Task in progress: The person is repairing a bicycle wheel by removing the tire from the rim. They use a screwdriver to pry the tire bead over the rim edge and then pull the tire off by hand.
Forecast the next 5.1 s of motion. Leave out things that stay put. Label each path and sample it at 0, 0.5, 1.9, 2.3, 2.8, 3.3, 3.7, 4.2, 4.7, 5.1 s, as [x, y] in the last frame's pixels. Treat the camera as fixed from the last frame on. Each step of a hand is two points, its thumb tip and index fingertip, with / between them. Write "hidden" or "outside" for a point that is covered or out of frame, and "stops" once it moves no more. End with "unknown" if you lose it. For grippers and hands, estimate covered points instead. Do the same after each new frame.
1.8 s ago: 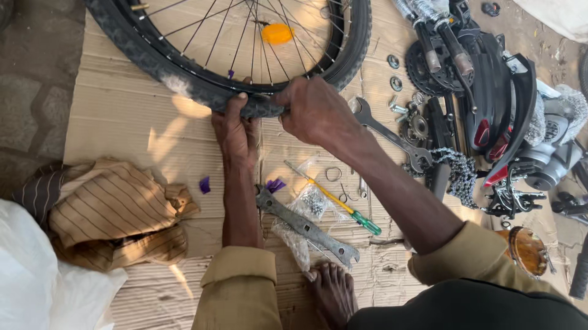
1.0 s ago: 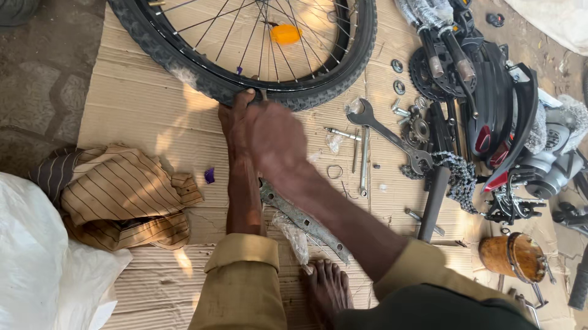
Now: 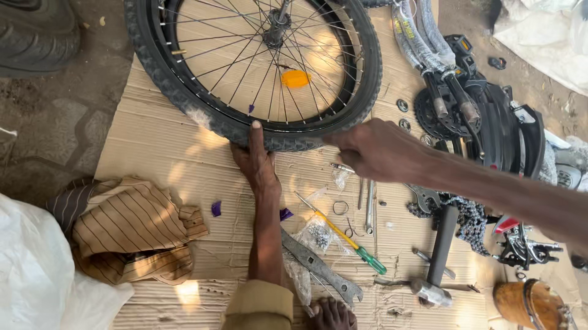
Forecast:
bicycle wheel with black tire: [262, 55] [262, 74] [271, 87] [265, 89] [273, 83] [263, 84] [269, 81] [267, 82] [272, 89] [267, 85]
flat screwdriver with reddish-brown handle: [327, 139] [301, 155] [284, 145] [284, 144] [305, 138] [280, 147] [277, 135] [279, 140] [324, 179] [311, 163]
left hand: [261, 131]/[240, 128] [277, 138]/[260, 120] [277, 138]/[272, 126] [274, 145]/[258, 131] [261, 136]/[262, 129] [263, 129]/[255, 118] [266, 133]/[261, 124] [228, 123]/[235, 113] [241, 130]/[263, 123] [240, 122]/[263, 126]
right hand: [344, 157]/[325, 145] [313, 178]/[307, 157] [289, 164]/[289, 148] [294, 159]/[289, 155] [300, 140]/[296, 128] [282, 170]/[284, 149] [280, 168]/[280, 144] [281, 164]/[282, 141] [323, 189]/[329, 168] [314, 181]/[316, 165]

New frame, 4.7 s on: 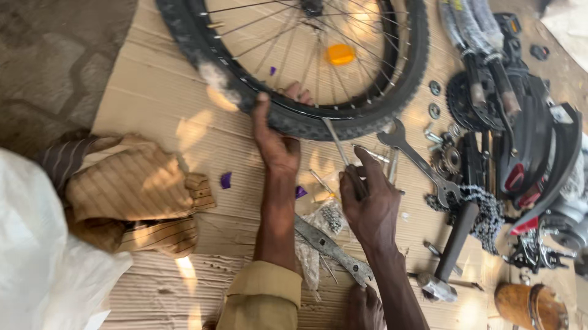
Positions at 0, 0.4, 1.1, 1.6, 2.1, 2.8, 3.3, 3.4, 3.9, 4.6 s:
bicycle wheel with black tire: [299, 48] [294, 42] [294, 42] [288, 47] [283, 42] [285, 44] [284, 31] [289, 33] [291, 38] [288, 35]
flat screwdriver with reddish-brown handle: [346, 162] [331, 142] [332, 128] [331, 116] [314, 125] [328, 137] [323, 131] [327, 132] [334, 118] [343, 106]
left hand: [257, 94]/[282, 88] [257, 85]/[282, 92] [260, 78]/[282, 88] [256, 77]/[277, 89] [250, 78]/[272, 87] [254, 73]/[275, 85] [253, 74]/[270, 79] [253, 74]/[272, 82] [254, 73]/[267, 79] [255, 80]/[272, 84]
right hand: [344, 174]/[354, 150] [333, 163]/[337, 145] [333, 148]/[337, 132] [340, 133]/[336, 120] [295, 158]/[321, 133] [325, 149]/[331, 134] [323, 146]/[329, 133] [323, 147]/[330, 134] [337, 130]/[339, 133] [356, 117]/[353, 113]

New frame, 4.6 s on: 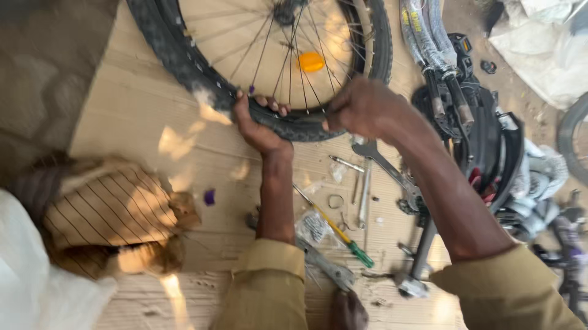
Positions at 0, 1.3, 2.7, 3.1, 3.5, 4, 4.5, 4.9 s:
bicycle wheel with black tire: [268, 50] [273, 42] [272, 24] [273, 20] [267, 18] [266, 31] [261, 29] [256, 32]
flat screwdriver with reddish-brown handle: [323, 116] [316, 154] [297, 134] [301, 125] [288, 132] [292, 121] [285, 118] [269, 105]
left hand: [238, 93]/[255, 97] [287, 118]/[277, 99] [265, 107]/[256, 101] [264, 106]/[252, 96] [263, 105]/[251, 94] [261, 107]/[244, 96] [259, 107]/[240, 99] [255, 104]/[237, 94]
right hand: [336, 125]/[334, 122] [312, 164]/[316, 145] [303, 156]/[302, 144] [306, 144]/[304, 130] [295, 167]/[298, 136] [305, 135]/[300, 141] [297, 137]/[295, 134] [285, 121]/[288, 122]

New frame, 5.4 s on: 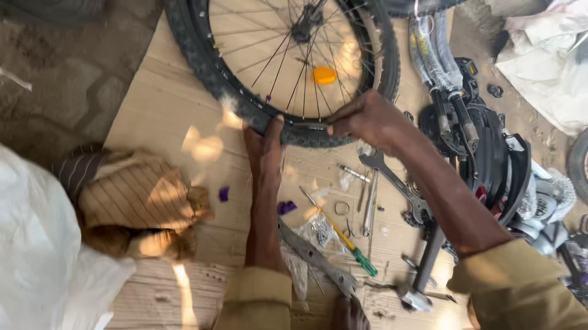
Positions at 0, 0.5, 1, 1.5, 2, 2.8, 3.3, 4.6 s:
bicycle wheel with black tire: [289, 53] [313, 69] [301, 64] [305, 64] [297, 77] [293, 83] [289, 90] [288, 75]
flat screwdriver with reddish-brown handle: [323, 124] [327, 164] [312, 146] [309, 141] [306, 129] [304, 129] [304, 130] [317, 110]
left hand: [282, 119]/[261, 105] [296, 133]/[280, 124] [288, 129]/[269, 119] [291, 129]/[273, 118] [286, 126]/[270, 115] [281, 130]/[270, 122] stops
right hand: [335, 132]/[332, 124] [326, 181]/[330, 165] [316, 164]/[316, 151] [308, 164]/[311, 161] [319, 143]/[323, 138] [299, 134]/[308, 122] [311, 135]/[322, 126] [333, 109]/[323, 101]

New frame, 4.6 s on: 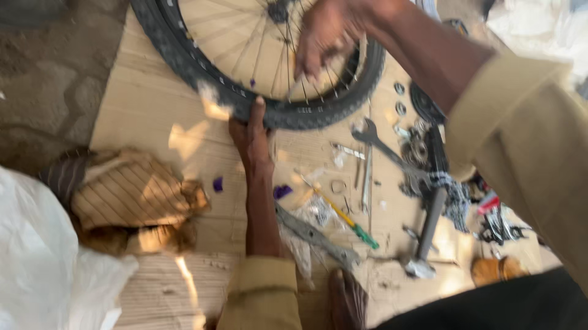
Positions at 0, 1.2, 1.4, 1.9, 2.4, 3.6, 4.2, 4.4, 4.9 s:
bicycle wheel with black tire: [264, 46] [275, 48] [279, 43] [273, 45] [274, 46] [267, 47] [265, 55] [264, 60] [260, 62]
flat screwdriver with reddish-brown handle: [298, 81] [308, 128] [302, 127] [297, 98] [310, 128] hidden hidden hidden [281, 102]
left hand: [263, 101]/[249, 99] [278, 102]/[261, 88] [280, 104]/[263, 89] [277, 103]/[264, 93] [239, 79]/[236, 82] [233, 76]/[239, 83] [231, 79]/[231, 85] stops
right hand: [313, 77]/[303, 70] [315, 148]/[314, 130] [305, 147]/[306, 128] [308, 104]/[302, 100] [318, 148]/[314, 126] [301, 106]/[304, 104] [291, 97]/[290, 84] [287, 105]/[295, 87] [289, 102]/[300, 91]

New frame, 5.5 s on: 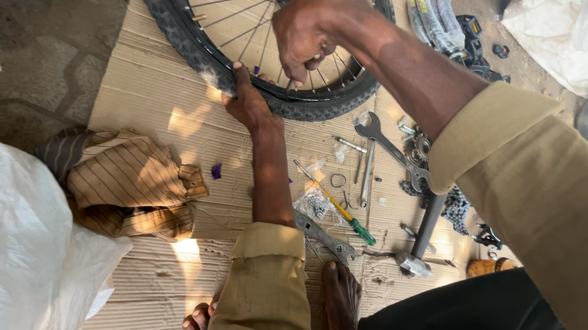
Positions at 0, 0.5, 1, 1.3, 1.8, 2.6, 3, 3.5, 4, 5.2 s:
bicycle wheel with black tire: [266, 41] [270, 20] [270, 13] [269, 14] [272, 11] [275, 28] [273, 31] [280, 29] [282, 22] [292, 43]
flat screwdriver with reddish-brown handle: [291, 82] [298, 60] [296, 52] [295, 54] [294, 49] [291, 37] [288, 39] [292, 36] [293, 32] [283, 34]
yellow screwdriver with green handle: [339, 207] [339, 207] [339, 207] [339, 207] [339, 207] [339, 207] [339, 207] [339, 207] [350, 202] [350, 142]
left hand: [236, 62]/[240, 71] [240, 59]/[239, 66] [238, 56]/[243, 60] [241, 57]/[244, 64] [266, 71]/[233, 95] [292, 59]/[282, 48] [289, 59]/[279, 51] [292, 56]/[281, 51] [293, 54]/[282, 45] [283, 55]/[276, 55]
right hand: [300, 79]/[305, 73] [314, 62]/[311, 56] [297, 45]/[300, 40] [285, 36]/[293, 32] [270, 22]/[285, 19] [255, 20]/[281, 18] [271, 11]/outside [355, 195]/[356, 182] [371, 221]/[361, 221] [365, 169]/[366, 151]

